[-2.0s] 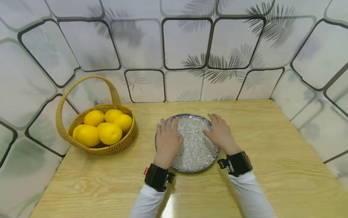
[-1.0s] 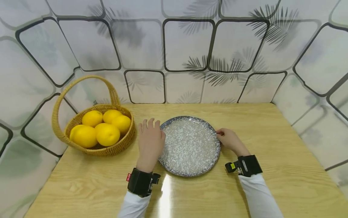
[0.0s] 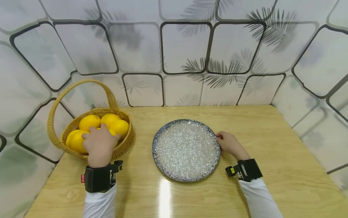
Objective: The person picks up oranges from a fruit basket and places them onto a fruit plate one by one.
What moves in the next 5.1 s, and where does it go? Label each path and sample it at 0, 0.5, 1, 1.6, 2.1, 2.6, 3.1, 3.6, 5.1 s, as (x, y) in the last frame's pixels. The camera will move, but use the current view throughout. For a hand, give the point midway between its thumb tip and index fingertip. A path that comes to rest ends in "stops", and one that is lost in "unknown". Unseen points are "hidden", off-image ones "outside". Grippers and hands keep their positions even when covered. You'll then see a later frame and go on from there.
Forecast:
yellow-orange citrus fruit: (105, 137) (106, 137) (108, 136) (114, 123) (155, 113) (177, 121) (182, 127) stops
left hand: (112, 132) (113, 133) (114, 135) (120, 121) (159, 112) (181, 120) (184, 127) (184, 126) (139, 114)

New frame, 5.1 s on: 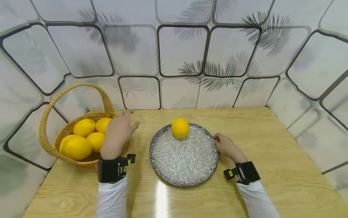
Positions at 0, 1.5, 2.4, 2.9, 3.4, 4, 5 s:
yellow-orange citrus fruit: (116, 133) (116, 133) (117, 132) (116, 128) (117, 122) (126, 119) (151, 128)
left hand: (136, 117) (117, 130) (117, 129) (115, 126) (116, 120) (125, 116) (152, 127)

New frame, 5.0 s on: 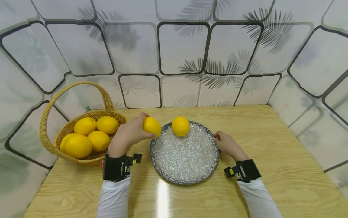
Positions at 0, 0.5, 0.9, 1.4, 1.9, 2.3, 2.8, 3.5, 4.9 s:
yellow-orange citrus fruit: (152, 127) (157, 129) (159, 131) (161, 134) (162, 138) (163, 140) (163, 140) (162, 135) (165, 131)
left hand: (152, 125) (157, 128) (160, 130) (163, 132) (164, 136) (165, 137) (165, 138) (164, 132) (163, 125)

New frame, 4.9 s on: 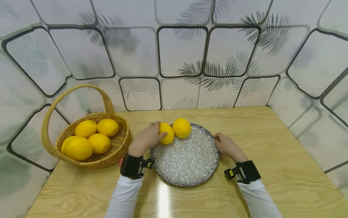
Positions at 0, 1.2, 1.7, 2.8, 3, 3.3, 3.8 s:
left hand: (163, 127) (160, 126) (153, 119) (139, 121) (137, 122) (132, 122) (115, 124)

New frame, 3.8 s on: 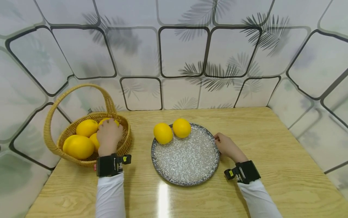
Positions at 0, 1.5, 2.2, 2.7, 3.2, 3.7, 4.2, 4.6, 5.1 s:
yellow-orange citrus fruit: (99, 142) (109, 143) (112, 142) (113, 142) (112, 141) (113, 137) (114, 135) stops
left hand: (116, 123) (119, 134) (117, 138) (117, 138) (119, 136) (118, 131) (119, 129) (120, 129) (121, 128)

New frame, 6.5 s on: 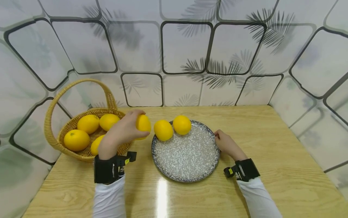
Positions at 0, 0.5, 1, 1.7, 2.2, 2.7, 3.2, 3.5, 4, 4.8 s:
yellow-orange citrus fruit: (141, 127) (153, 132) (158, 135) (162, 144) (163, 147) stops
left hand: (147, 122) (159, 129) (164, 132) (164, 134) (166, 140) (167, 139) (161, 133) (147, 129) (116, 132) (107, 140)

